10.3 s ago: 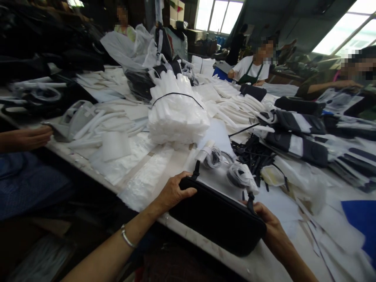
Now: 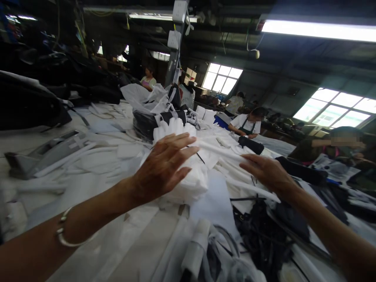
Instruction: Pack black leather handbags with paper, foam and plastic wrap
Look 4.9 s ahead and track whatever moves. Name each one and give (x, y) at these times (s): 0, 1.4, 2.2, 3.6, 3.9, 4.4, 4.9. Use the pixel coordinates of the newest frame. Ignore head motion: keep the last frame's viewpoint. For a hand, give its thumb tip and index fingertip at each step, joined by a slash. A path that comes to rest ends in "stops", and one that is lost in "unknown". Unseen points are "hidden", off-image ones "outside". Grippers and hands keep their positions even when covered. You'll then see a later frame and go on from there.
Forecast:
translucent white wrapping strip: (220, 152) hidden outside outside outside outside outside

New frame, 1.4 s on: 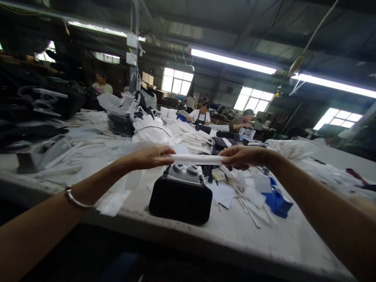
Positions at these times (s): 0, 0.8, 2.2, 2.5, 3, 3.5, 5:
translucent white wrapping strip: (197, 159) (195, 174) (229, 198) (198, 188) (191, 186) (186, 184) (179, 181)
left hand: (175, 163)/(175, 160) (166, 172)/(161, 171) (169, 173)/(172, 175) (174, 176)/(179, 178) (173, 180)/(184, 179) (178, 182)/(183, 186) (158, 179)/(165, 177)
right hand: (221, 165)/(221, 168) (231, 171)/(236, 177) (234, 196)/(234, 203) (200, 185)/(207, 192) (198, 184)/(196, 189) (195, 185)/(194, 189) (194, 189)/(197, 191)

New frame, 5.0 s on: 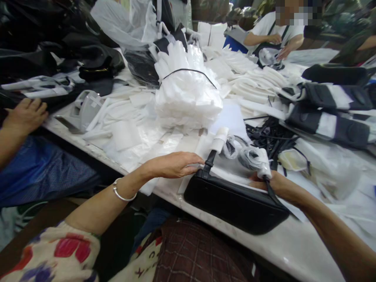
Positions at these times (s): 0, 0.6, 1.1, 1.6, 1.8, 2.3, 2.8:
black leather handbag: (235, 203) (231, 201) (227, 200) (228, 199) (229, 197) (227, 197) (232, 198)
left hand: (195, 171)/(204, 166) (200, 185)/(200, 169) (204, 172)/(197, 170) (206, 169)/(193, 158) (208, 170)/(194, 161) (208, 173)/(192, 165) (207, 172)/(197, 168)
right hand: (249, 187)/(253, 187) (288, 205)/(269, 189) (262, 201)/(259, 201) (262, 197)/(258, 199) (261, 196)/(263, 198) (262, 199)/(259, 196) (267, 196)/(261, 195)

